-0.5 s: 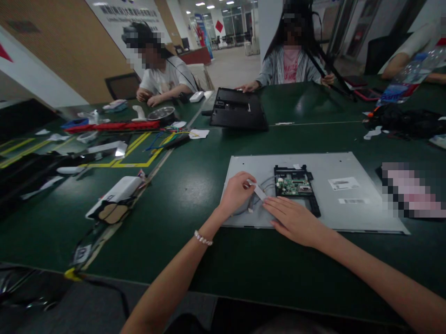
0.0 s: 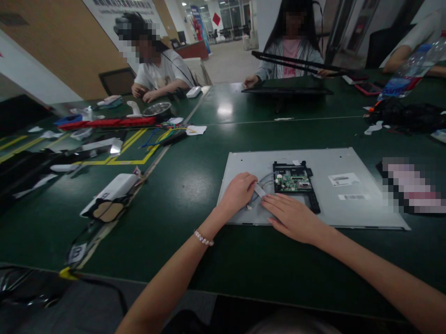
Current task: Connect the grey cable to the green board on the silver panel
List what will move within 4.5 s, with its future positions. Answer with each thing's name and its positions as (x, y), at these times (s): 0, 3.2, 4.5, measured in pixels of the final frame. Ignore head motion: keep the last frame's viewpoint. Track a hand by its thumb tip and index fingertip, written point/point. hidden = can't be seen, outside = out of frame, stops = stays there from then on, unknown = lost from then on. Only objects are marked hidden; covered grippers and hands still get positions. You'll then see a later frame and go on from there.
silver metal display panel: (303, 187) (303, 187) (231, 189)
green circuit board in black bracket: (292, 179) (292, 179) (229, 175)
long white tape strip: (259, 190) (249, 187) (249, 187)
left hand: (253, 185)/(259, 184) (227, 166)/(221, 158) (234, 173)/(225, 157)
right hand: (270, 221)/(261, 205) (349, 167)/(348, 160) (268, 217)/(262, 193)

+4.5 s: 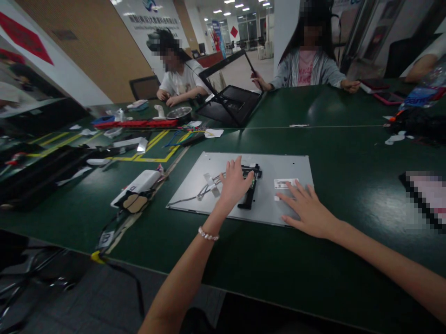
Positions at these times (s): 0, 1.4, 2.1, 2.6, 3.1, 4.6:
silver metal display panel: (247, 188) (227, 181) (227, 181) (227, 181) (227, 181) (231, 186)
green circuit board in black bracket: (246, 175) (218, 161) stops
long white tape strip: (211, 185) (211, 185) (191, 167) (203, 155) (212, 145) (212, 145)
short white tape piece: (252, 165) hidden hidden hidden (223, 147) (221, 146)
left hand: (251, 173)/(243, 158) (227, 163)/(222, 160) (191, 172)/(191, 165) (202, 140)/(204, 140) (220, 151)/(224, 143) (179, 171)/(174, 166)
right hand: (283, 219)/(278, 195) (257, 203)/(255, 189) (257, 204)/(254, 189) (257, 203)/(254, 189) (256, 203)/(253, 188) (287, 185)/(289, 168)

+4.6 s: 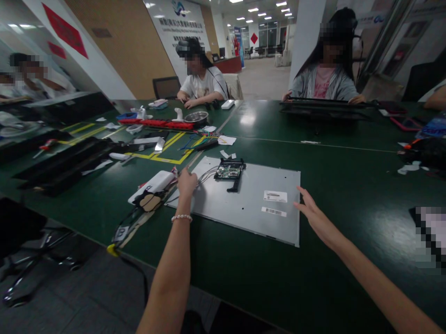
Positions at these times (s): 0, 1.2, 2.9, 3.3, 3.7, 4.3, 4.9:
silver metal display panel: (240, 197) (281, 211) (331, 224) stops
green circuit board in black bracket: (229, 171) (229, 171) (229, 171) (298, 188) (303, 191) (317, 206) (316, 206)
left hand: (193, 175)/(188, 169) (222, 179)/(216, 185) (254, 186)/(247, 192) (253, 186)/(247, 192) (253, 185)/(247, 191) (252, 186)/(246, 192) (272, 201)/(274, 184)
right hand: (296, 204)/(299, 186) (373, 210)/(361, 199) (353, 212)/(363, 193) (305, 200)/(306, 170) (311, 202)/(306, 174) (324, 216)/(324, 187) (323, 216)/(323, 189)

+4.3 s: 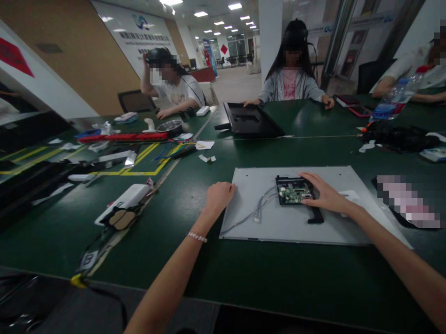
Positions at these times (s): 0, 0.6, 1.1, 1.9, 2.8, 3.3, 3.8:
left hand: (234, 185)/(229, 193) (254, 196)/(255, 180) (252, 193)/(254, 182) (250, 193)/(253, 182) (249, 193)/(252, 183) (235, 178)/(239, 173) (212, 161)/(211, 161)

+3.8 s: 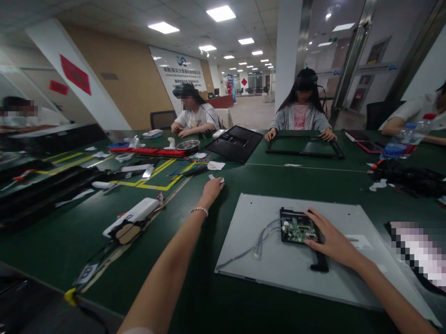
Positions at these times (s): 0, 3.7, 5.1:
long white tape strip: (212, 177) (249, 205) (249, 205)
short white tape piece: (222, 180) (259, 210) hidden
left hand: (223, 183)/(223, 182) outside (305, 211)/(304, 213)
right hand: (307, 240)/(305, 212) (312, 239)/(308, 209) (311, 239)/(313, 205)

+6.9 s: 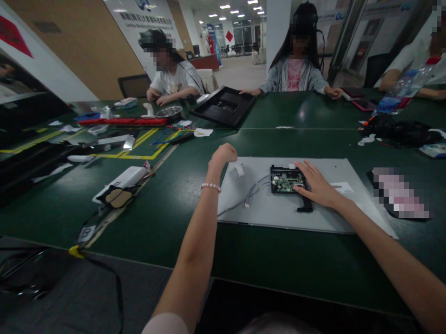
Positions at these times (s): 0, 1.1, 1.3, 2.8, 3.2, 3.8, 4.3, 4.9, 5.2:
silver metal display panel: (298, 193) (298, 193) (298, 193) (298, 193) (298, 193) (298, 193) (295, 195) (249, 190) (247, 191)
long white tape strip: (238, 168) (255, 189) (256, 189) (260, 193) (259, 191) (255, 187) (255, 187) hidden hidden
left hand: (233, 162)/(237, 160) (246, 180)/(251, 181) (248, 181)/(252, 182) (256, 185)/(257, 186) (260, 192)/(257, 185) (237, 172)/(239, 166) (241, 180)/(239, 171) (217, 165)/(206, 155) (233, 170)/(223, 161)
right hand: (295, 188)/(294, 163) (265, 215)/(256, 203) (264, 214)/(258, 203) (261, 222)/(257, 206) (264, 220)/(262, 203) (334, 175)/(347, 163) (324, 178)/(334, 166) (297, 200)/(294, 180) (303, 225)/(295, 192)

